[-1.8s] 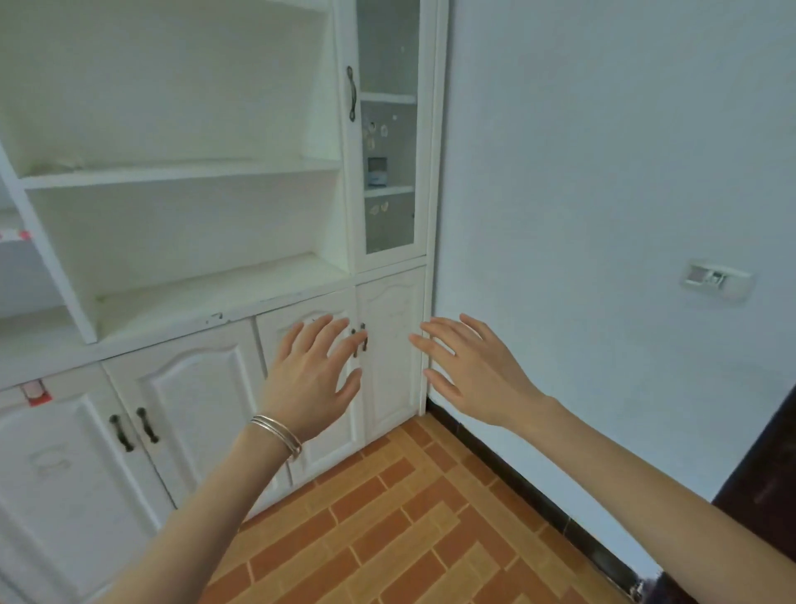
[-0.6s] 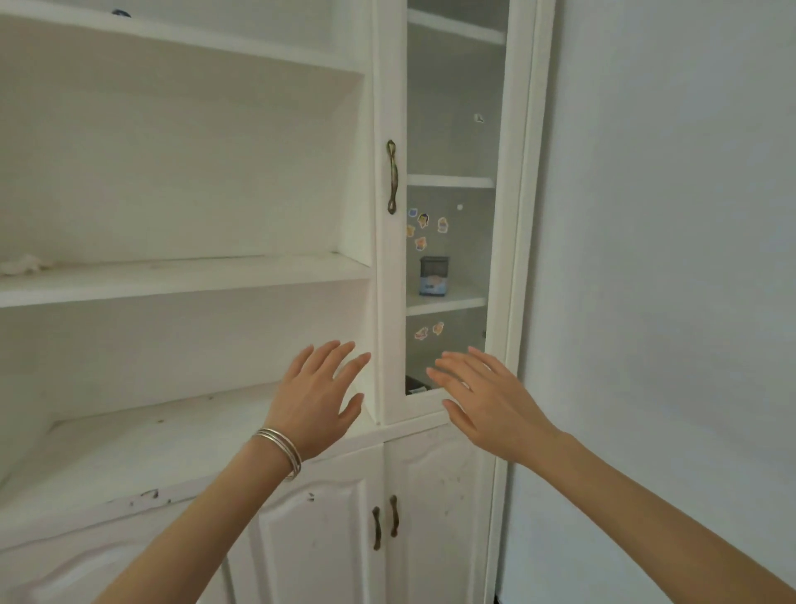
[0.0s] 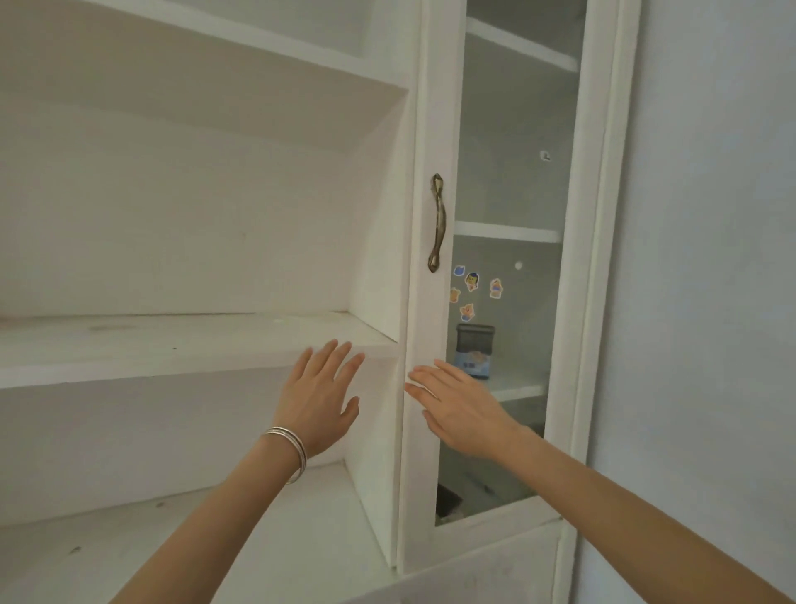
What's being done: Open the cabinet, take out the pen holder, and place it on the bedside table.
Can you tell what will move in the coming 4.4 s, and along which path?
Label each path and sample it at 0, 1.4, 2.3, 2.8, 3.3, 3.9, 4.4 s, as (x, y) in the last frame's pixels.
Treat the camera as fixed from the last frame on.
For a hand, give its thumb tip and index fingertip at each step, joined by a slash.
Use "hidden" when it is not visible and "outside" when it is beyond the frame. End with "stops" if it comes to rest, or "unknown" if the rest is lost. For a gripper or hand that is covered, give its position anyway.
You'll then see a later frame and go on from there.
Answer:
white glass cabinet door with stickers: (510, 230) (588, 243) (712, 238) stops
left hand: (356, 397)/(351, 366) (471, 425)/(480, 382) (640, 465)/(657, 420) (596, 486)/(616, 434) (500, 398)/(496, 371) (477, 386)/(460, 375) (473, 385)/(451, 387)
right hand: (428, 419)/(415, 388) (551, 442)/(551, 421) outside outside/(792, 455) (606, 400)/(597, 385) (512, 351)/(505, 332) (484, 338)/(482, 326)

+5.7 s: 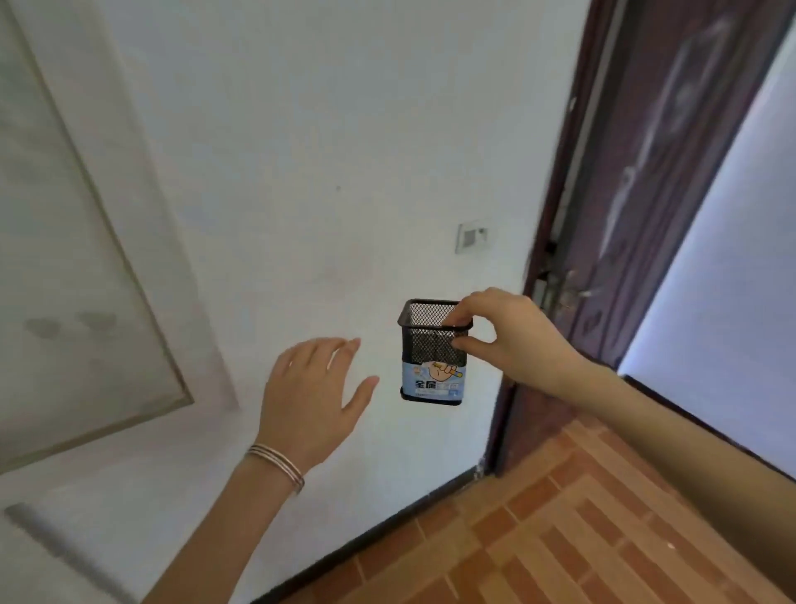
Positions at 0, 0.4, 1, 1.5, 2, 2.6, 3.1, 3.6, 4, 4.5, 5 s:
black mesh pen holder with blue label: (434, 352) outside hidden hidden hidden hidden outside outside outside outside outside
left hand: (371, 367)/(351, 350) outside outside outside outside outside outside outside outside outside unknown
right hand: (453, 341)/(446, 324) outside unknown

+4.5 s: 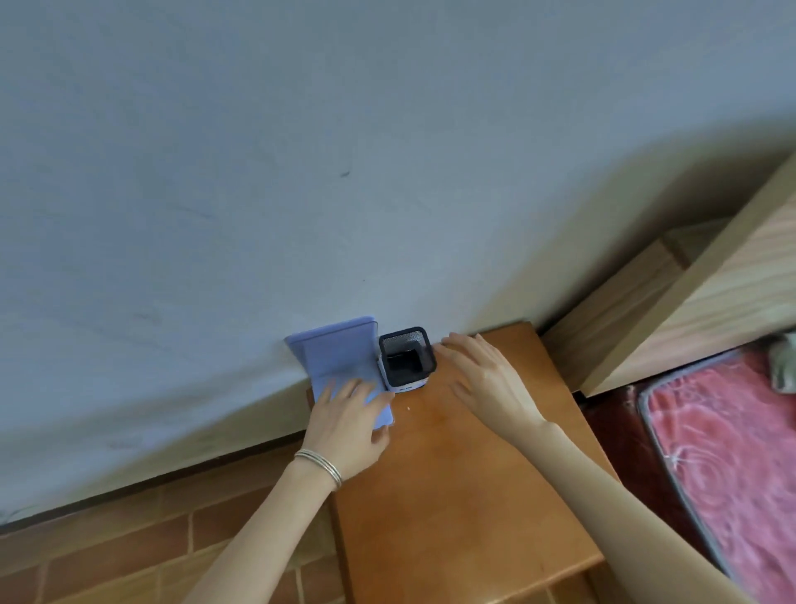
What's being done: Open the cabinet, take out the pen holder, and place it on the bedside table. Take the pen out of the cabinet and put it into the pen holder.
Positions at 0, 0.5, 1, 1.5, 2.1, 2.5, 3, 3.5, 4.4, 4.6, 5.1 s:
left hand: (379, 434)/(384, 408) outside unknown
right hand: (460, 381)/(441, 347) outside unknown

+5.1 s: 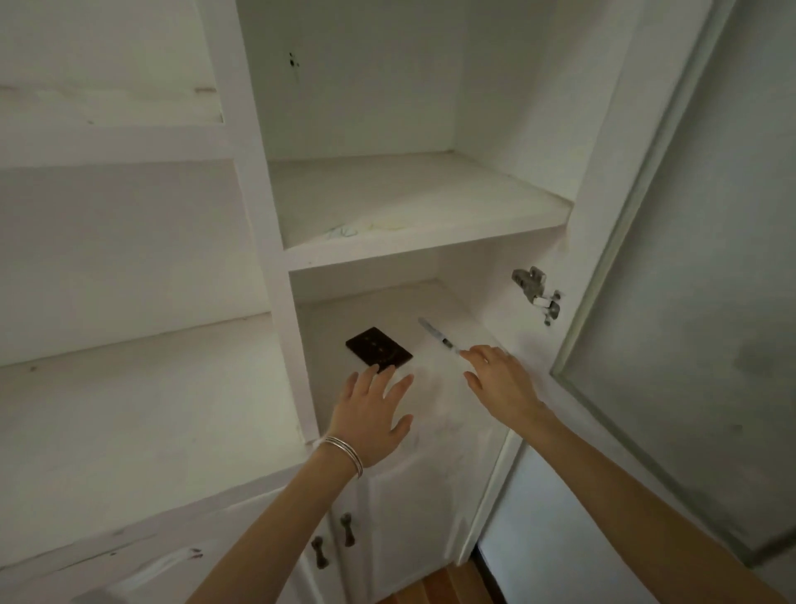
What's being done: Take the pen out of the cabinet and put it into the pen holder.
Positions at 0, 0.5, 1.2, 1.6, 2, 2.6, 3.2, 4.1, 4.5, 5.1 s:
white pen: (442, 338) (439, 339) (546, 500) hidden hidden hidden hidden hidden hidden hidden
left hand: (412, 413)/(408, 371) (410, 387)/(402, 358) (492, 485)/(503, 456) outside unknown
right hand: (466, 373)/(462, 351) (456, 352)/(455, 342) (573, 520)/(576, 518) unknown

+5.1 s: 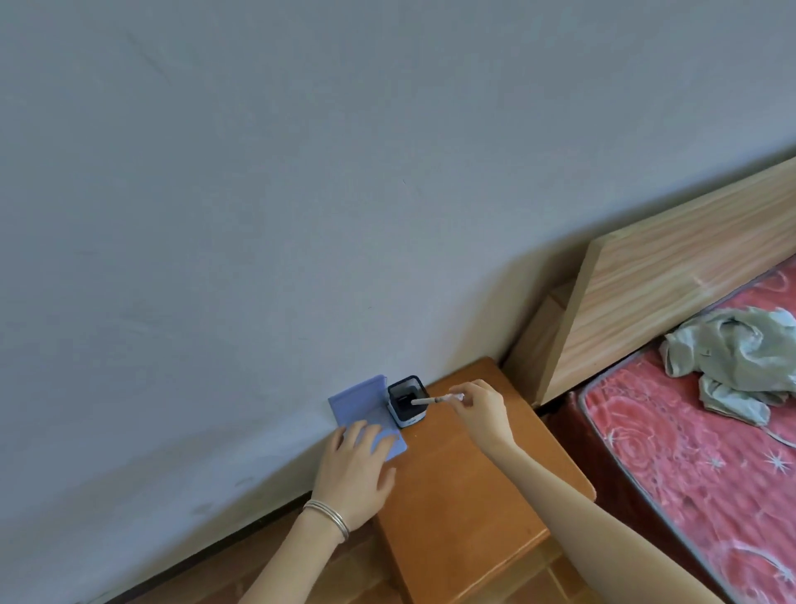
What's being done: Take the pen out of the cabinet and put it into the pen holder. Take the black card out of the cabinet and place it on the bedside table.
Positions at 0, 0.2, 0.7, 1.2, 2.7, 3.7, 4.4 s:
white pen: (437, 400) (424, 391) (420, 389) hidden hidden hidden hidden
left hand: (390, 470)/(389, 456) (389, 447)/(387, 436) (413, 423)/(408, 407) (606, 382)/(604, 353) unknown
right hand: (449, 395)/(449, 394) (434, 391)/(432, 389) (446, 392)/(444, 372) (649, 425)/(665, 379) unknown

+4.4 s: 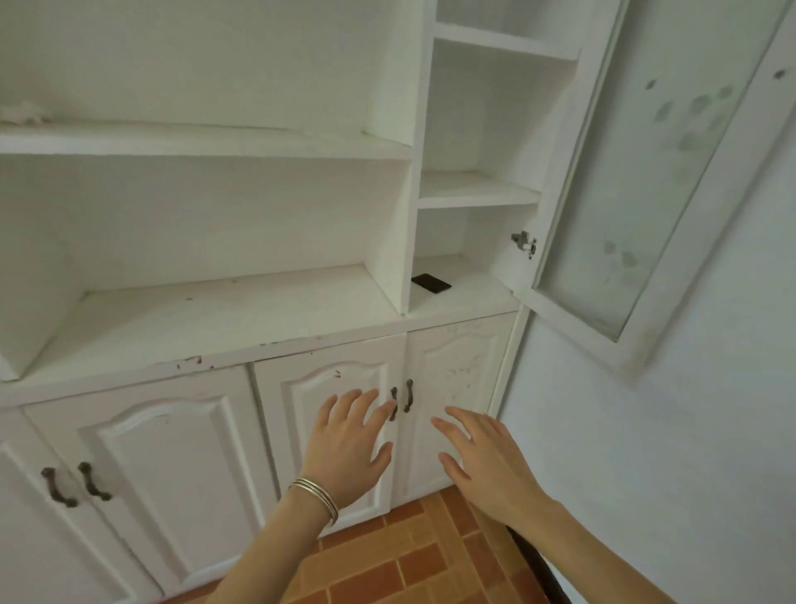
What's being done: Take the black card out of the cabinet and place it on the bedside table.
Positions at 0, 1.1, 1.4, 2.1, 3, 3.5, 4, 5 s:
black card: (430, 283) (430, 283) (430, 280) (450, 307) (423, 314) (311, 478) outside hidden
left hand: (389, 445)/(385, 418) (440, 314)/(437, 302) (441, 303)/(432, 295) (443, 318)/(437, 313) (412, 349)/(395, 343) (317, 570)/(280, 582) unknown
right hand: (441, 454)/(436, 425) (457, 294)/(453, 283) (441, 285)/(436, 273) (462, 311)/(459, 309) (437, 310)/(437, 304) (311, 466)/(309, 464) outside unknown

